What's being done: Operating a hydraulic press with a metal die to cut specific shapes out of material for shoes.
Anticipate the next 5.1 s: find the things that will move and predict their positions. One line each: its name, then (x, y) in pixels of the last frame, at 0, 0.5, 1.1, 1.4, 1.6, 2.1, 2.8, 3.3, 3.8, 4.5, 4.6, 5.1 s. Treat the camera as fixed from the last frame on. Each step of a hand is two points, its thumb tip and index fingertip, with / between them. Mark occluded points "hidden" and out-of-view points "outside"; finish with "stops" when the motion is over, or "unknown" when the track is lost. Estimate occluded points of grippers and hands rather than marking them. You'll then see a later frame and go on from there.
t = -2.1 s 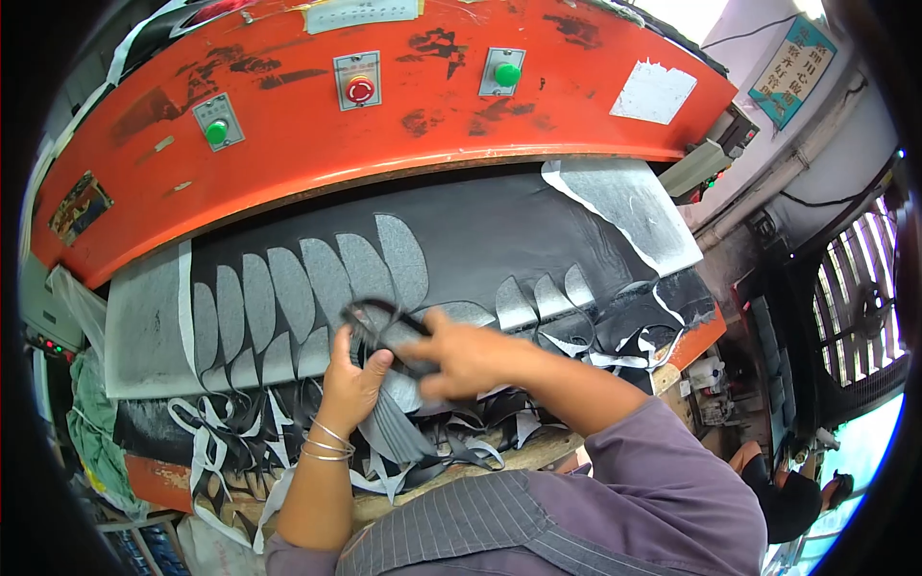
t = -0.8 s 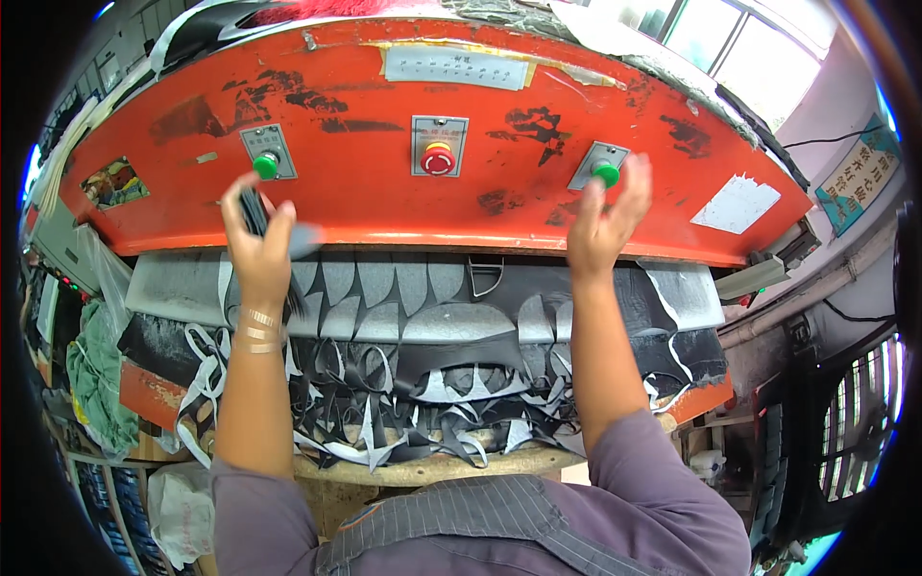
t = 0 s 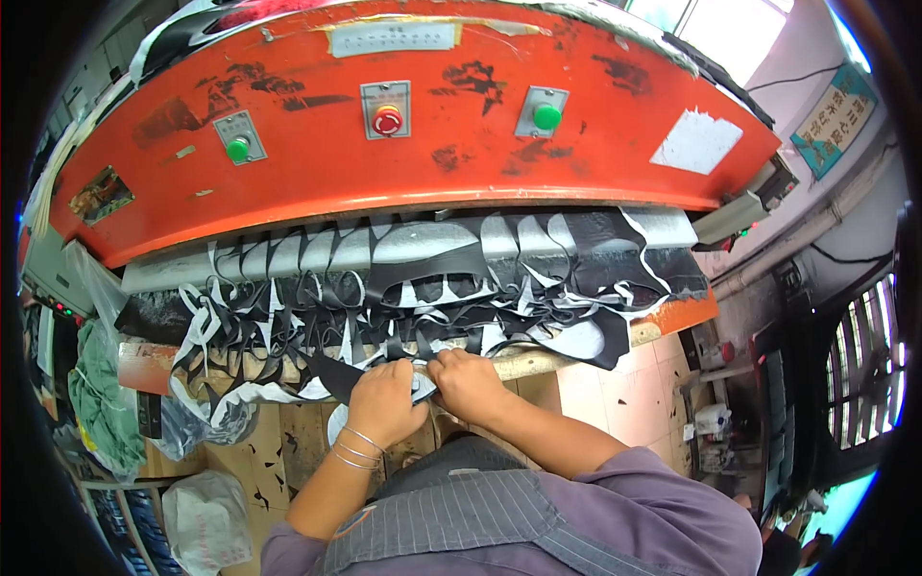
curved metal cutting die: (439, 190) (440, 191) (475, 186) (477, 198) (479, 193) (481, 183) (481, 183) (481, 183) (497, 155) (512, 170) (506, 168) (503, 186)
stack of cut black leather pieces: (353, 383) (408, 259) (409, 231) (411, 235) (409, 232) (261, 173) (393, 385) (428, 381) (454, 260) (457, 271) (456, 272) (456, 281)
sliding press table with white cutting board: (411, 281) (414, 273) (414, 273) (414, 273) (417, 261) (425, 249) (418, 293) (420, 284) (431, 299) stops
left hand: (420, 403)/(405, 380) (413, 277)/(400, 258) (460, 231)/(454, 203) (461, 241)/(456, 211) (459, 241)/(457, 207) (257, 137)/(241, 138) (464, 404)/(452, 382) (450, 369)/(437, 349) (460, 267)/(452, 236) (508, 284)/(505, 260) (512, 285)/(509, 261) (519, 290)/(514, 264)
right hand: (439, 388)/(438, 374) (417, 215)/(447, 194) (481, 227)/(489, 196) (491, 242)/(491, 210) (489, 238)/(488, 205) (517, 102)/(534, 98) (483, 393)/(480, 380) (478, 313)/(484, 294) (496, 180)/(505, 168) (507, 197)/(517, 187) (494, 200)/(507, 190) (505, 243)/(512, 207)

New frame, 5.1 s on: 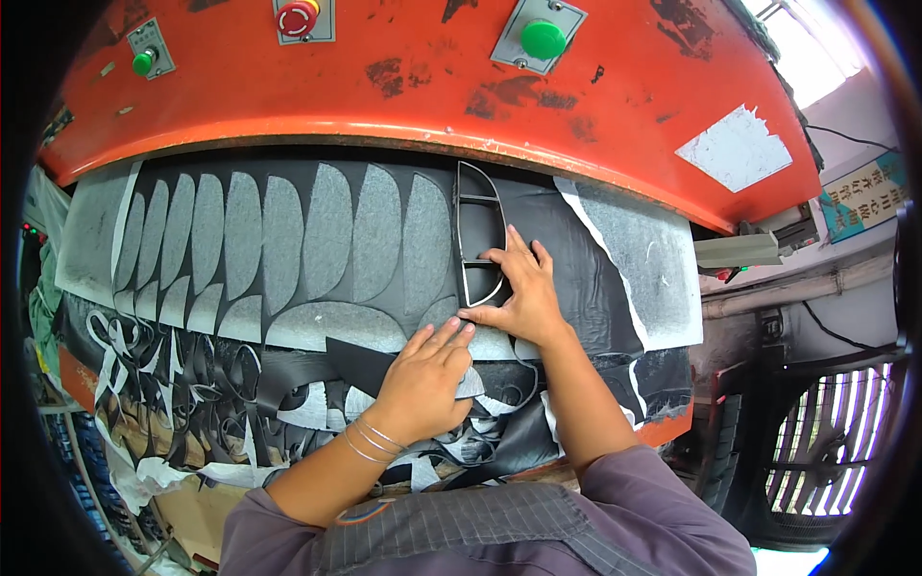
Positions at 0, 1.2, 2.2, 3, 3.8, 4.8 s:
curved metal cutting die: (481, 233) hidden (481, 211) (519, 245) (546, 326) (530, 257)
stack of cut black leather pieces: (382, 370) (294, 479) (442, 349) (419, 305) (105, 227) (334, 501)
left hand: (463, 396)/(465, 362) (297, 482)/(283, 460) (442, 359)/(444, 319) (486, 296)/(485, 243) (84, 164)/(74, 159) (382, 493)/(369, 480)
right hand: (464, 315)/(488, 259) (456, 504)/(475, 473) (448, 255)/(478, 223) (519, 314)/(532, 264) (580, 177)/(636, 173) (433, 467)/(432, 457)

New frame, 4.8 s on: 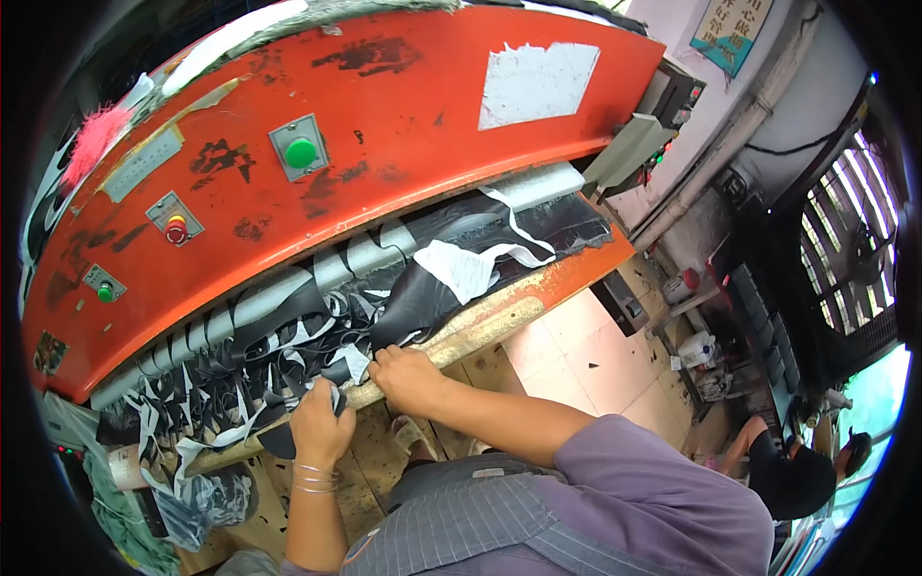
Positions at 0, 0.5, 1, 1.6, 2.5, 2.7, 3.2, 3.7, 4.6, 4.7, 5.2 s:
curved metal cutting die: (373, 212) (379, 209) (336, 261) (415, 215) (437, 227) (436, 220) (430, 222) (429, 222) (425, 230) (392, 289) (397, 331)
stack of cut black leather pieces: (310, 420) (299, 350) (349, 286) (346, 334) (347, 328) (347, 331) (347, 325) (350, 315) (332, 303) (248, 374) (254, 521)
sliding press table with white cutting board: (339, 317) (369, 296) stops
left hand: (346, 409)/(331, 396) (304, 340)/(300, 332) (305, 243)/(329, 239) (327, 299)/(325, 303) (335, 309)/(330, 311) (336, 312)/(331, 314) (336, 311)/(330, 312) (332, 305)/(326, 307) (302, 268)/(323, 265) (203, 340)/(226, 324) (200, 507)/(207, 488)
right hand: (386, 384)/(383, 376) (362, 239)/(388, 219) (365, 272)/(359, 241) (415, 244)/(423, 227) (419, 203)/(420, 203) (436, 209)/(443, 208) (447, 235)/(453, 206) (447, 252)/(443, 228) (450, 259)/(454, 245) (445, 299)/(445, 284) (464, 226)/(465, 206)

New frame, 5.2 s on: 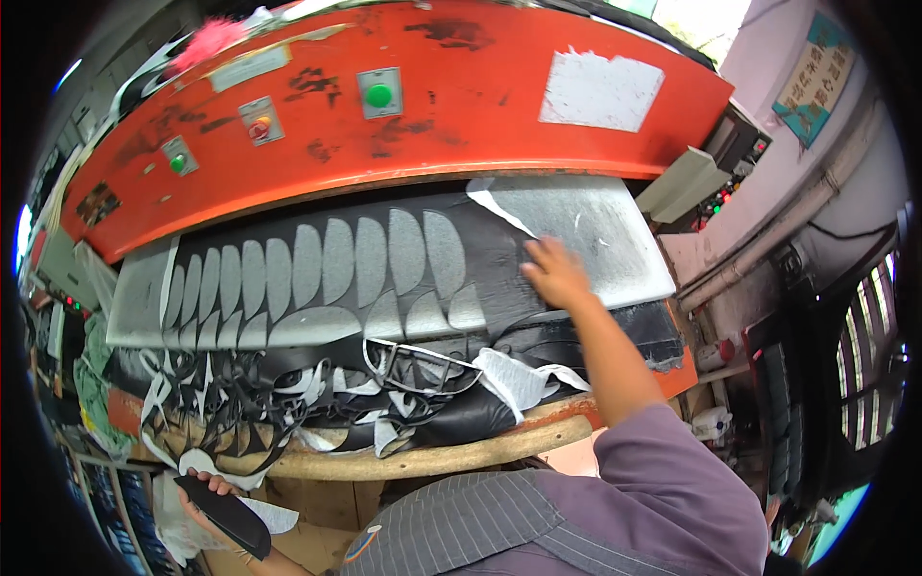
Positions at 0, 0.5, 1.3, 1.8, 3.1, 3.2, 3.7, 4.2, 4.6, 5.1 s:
curved metal cutting die: (421, 369) (421, 369) (421, 369) (421, 369) (421, 369) (416, 358) (421, 351) (578, 305) (508, 239) (476, 247)
stack of cut black leather pieces: (230, 516) outside outside hidden hidden hidden hidden hidden hidden hidden
black leather sheet: (360, 281) (360, 281) (360, 281) (323, 305) (355, 265) (378, 255) stops
left hand: (178, 485)/(189, 469) (324, 562)/(333, 553) (240, 523)/(245, 519) (268, 358)/(243, 343) (181, 278)/(169, 283) (202, 267)/(187, 272) (203, 254)/(191, 240) (498, 303)/(497, 263) (452, 293)/(450, 276) (464, 323)/(455, 297)
right hand: (524, 268)/(531, 244) (720, 320)/(718, 305) (457, 254)/(471, 247) (513, 252)/(550, 241) (415, 394)/(425, 376) (408, 405)/(422, 395) (424, 378)/(431, 376) (597, 318)/(591, 315) (481, 226)/(497, 234) (523, 229)/(522, 197)

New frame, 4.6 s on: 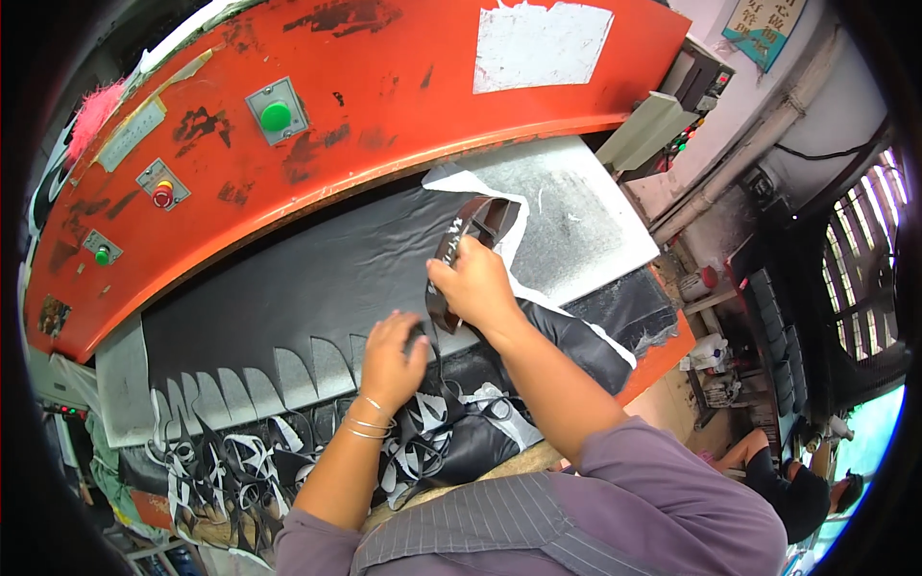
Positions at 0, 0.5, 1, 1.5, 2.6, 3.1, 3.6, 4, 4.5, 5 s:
curved metal cutting die: (468, 256) (435, 263) (448, 275) (460, 263) hidden (410, 287) (437, 274) (462, 257) (447, 267) (462, 287)
black leather sheet: (331, 295) (331, 295) (331, 295) (331, 295) (331, 295) (331, 295) (331, 295) (331, 295) (304, 311) (293, 317)
sliding press table with white cutting board: (375, 346) (375, 346) (375, 346) (368, 365) (353, 378) (358, 378) (366, 361) stops
left hand: (424, 341)/(416, 320) (445, 365)/(428, 340) (444, 371)/(427, 345) (448, 372)/(426, 342) (363, 527)/(359, 519) (343, 528)/(346, 521) (386, 340)/(382, 300) (269, 346)/(256, 317) (175, 382)/(166, 396) (173, 418)/(175, 426)
right hand: (434, 262)/(455, 265) (482, 238)/(473, 200) (494, 245)/(487, 223) (494, 247)/(491, 220) (406, 526)/(408, 498) (388, 425)/(411, 400) (433, 319)/(452, 316) (483, 290)/(491, 296) (470, 312)/(484, 306) (497, 335)/(512, 329)

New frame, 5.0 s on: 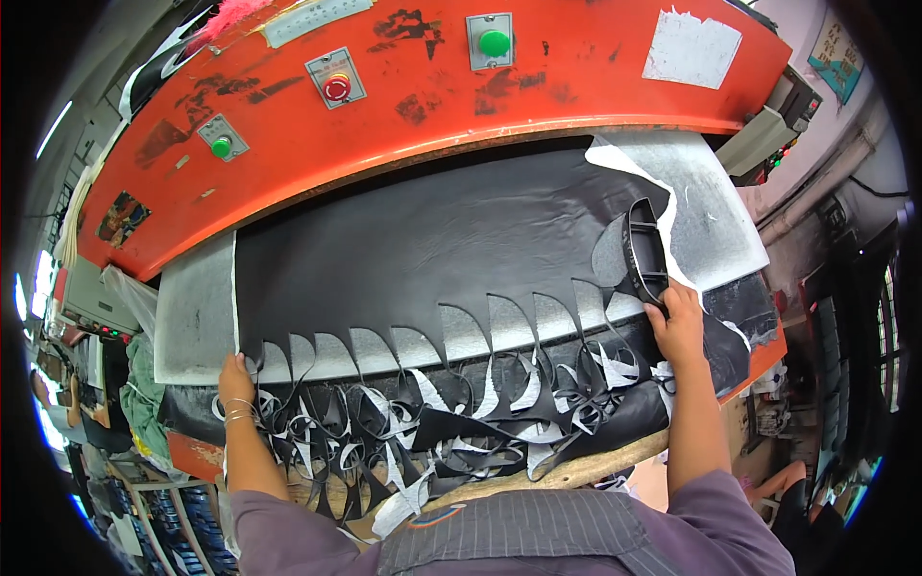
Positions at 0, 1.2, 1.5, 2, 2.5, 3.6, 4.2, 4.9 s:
curved metal cutting die: (645, 253) (377, 250) (384, 256) (390, 254) (355, 325) (355, 325) (351, 256) (353, 273)
black leather sheet: (432, 259) (425, 300) stops
left hand: (239, 354)/(237, 364) (366, 333)/(357, 294) (383, 322)/(371, 275) (391, 315)/(377, 260) (187, 272)/(198, 276) (371, 477)/(363, 465) (358, 316)/(334, 265) (315, 291)/(313, 266)
right hand: (648, 309)/(662, 305) (428, 309)/(442, 294) (432, 319)/(441, 306) (424, 319)/(428, 306) (569, 124)/(637, 94) (414, 356)/(434, 332) (376, 313)/(394, 298) (375, 274)/(408, 217)

